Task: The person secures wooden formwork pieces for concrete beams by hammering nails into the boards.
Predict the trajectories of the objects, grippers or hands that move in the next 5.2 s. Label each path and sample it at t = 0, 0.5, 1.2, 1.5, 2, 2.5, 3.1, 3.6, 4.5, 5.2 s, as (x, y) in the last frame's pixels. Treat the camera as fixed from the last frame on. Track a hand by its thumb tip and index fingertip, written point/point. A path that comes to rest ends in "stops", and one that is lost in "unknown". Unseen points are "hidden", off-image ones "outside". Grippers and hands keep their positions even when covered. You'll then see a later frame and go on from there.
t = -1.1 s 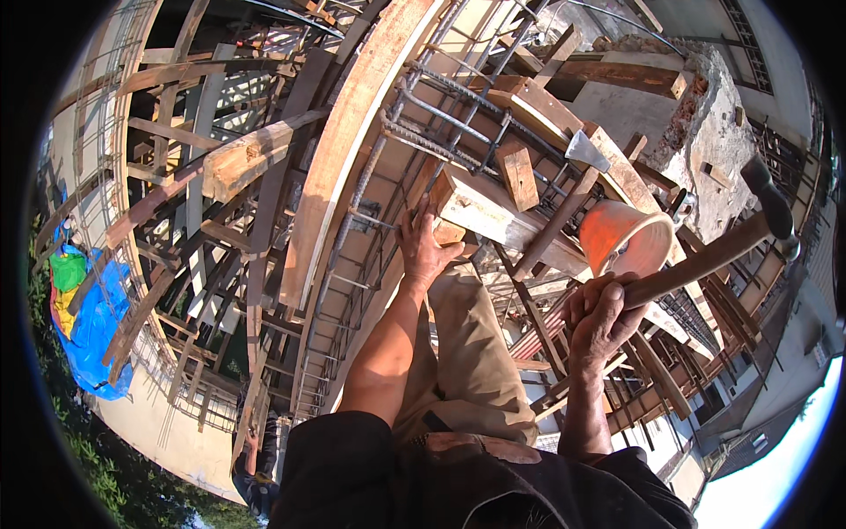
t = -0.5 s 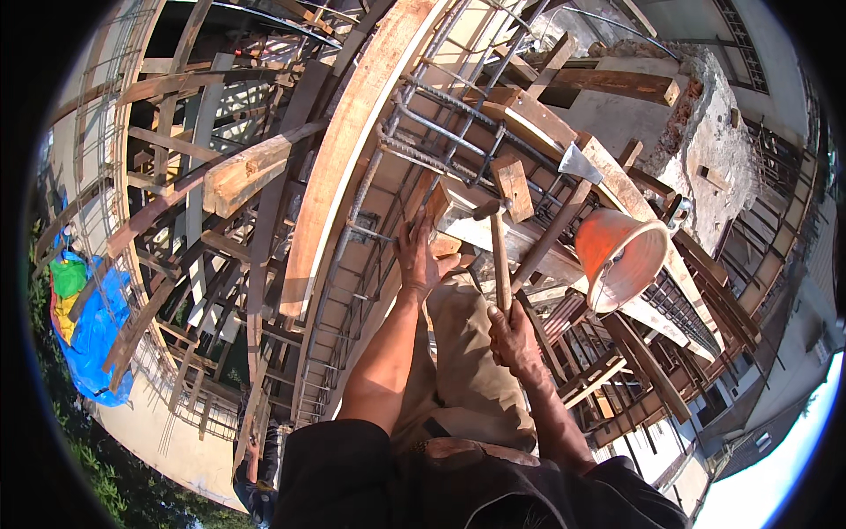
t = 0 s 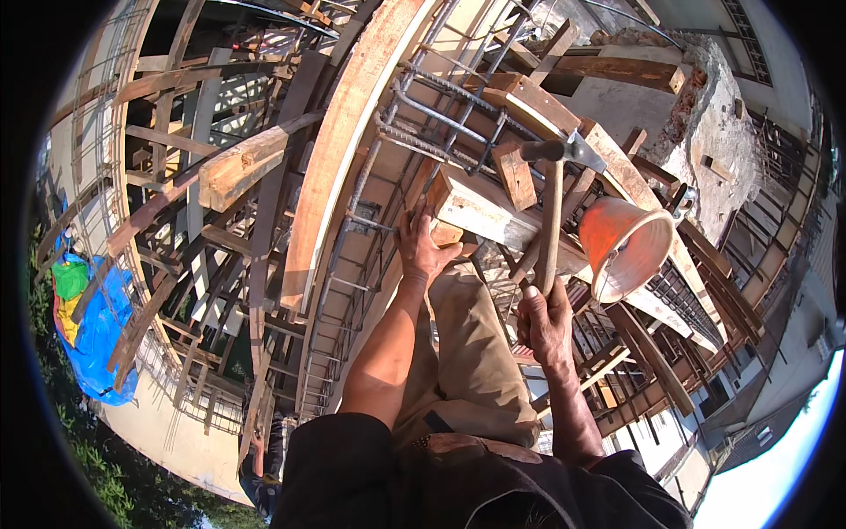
wooden-handled claw hammer: (551, 218) (689, 249) (546, 222) (493, 256) (563, 229) (518, 258) (526, 244) (411, 264) (478, 200) (471, 209)
hatchet with dark wooden handle: (566, 209) (566, 209) (566, 209) (566, 209) (566, 209) (566, 209) (566, 209) (576, 217) (655, 306) (651, 286)
left hand: (460, 250)/(435, 206) (463, 245)/(436, 202) (461, 246)/(434, 203) (463, 245)/(435, 201) (463, 253)/(435, 207) (465, 248)/(438, 204) (457, 249)/(428, 205) (425, 233)/(421, 235) (492, 215)/(473, 204) (472, 226)/(467, 197)
right hand: (532, 289)/(535, 297) (568, 289)/(565, 290) (524, 293)/(526, 299) (491, 304)/(502, 304) (521, 305)/(527, 305) (508, 310)/(515, 308) (506, 299)/(520, 290) (511, 262)/(532, 258) (602, 344)/(607, 341) (620, 295)/(624, 299)

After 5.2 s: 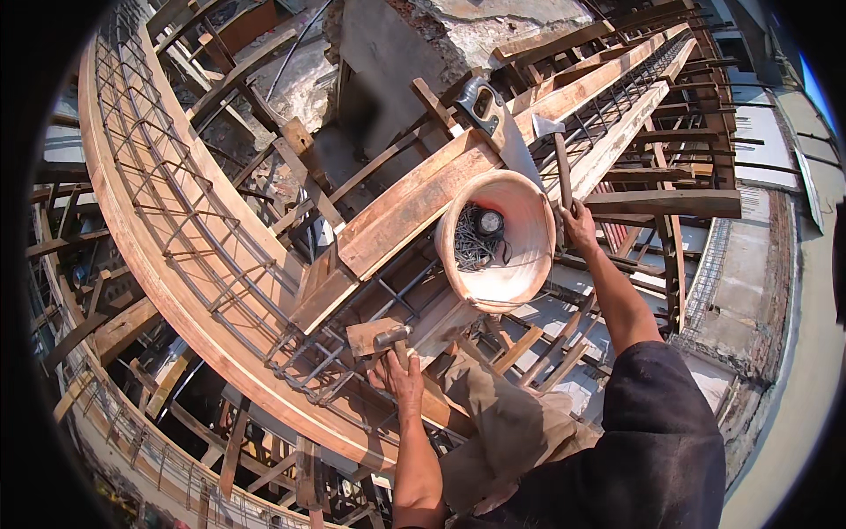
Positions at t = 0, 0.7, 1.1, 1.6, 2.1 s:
right hand: (560, 209)/(569, 199) (487, 261)/(487, 264) (488, 274)/(494, 269) (490, 271)/(489, 255) (510, 254)/(503, 247)

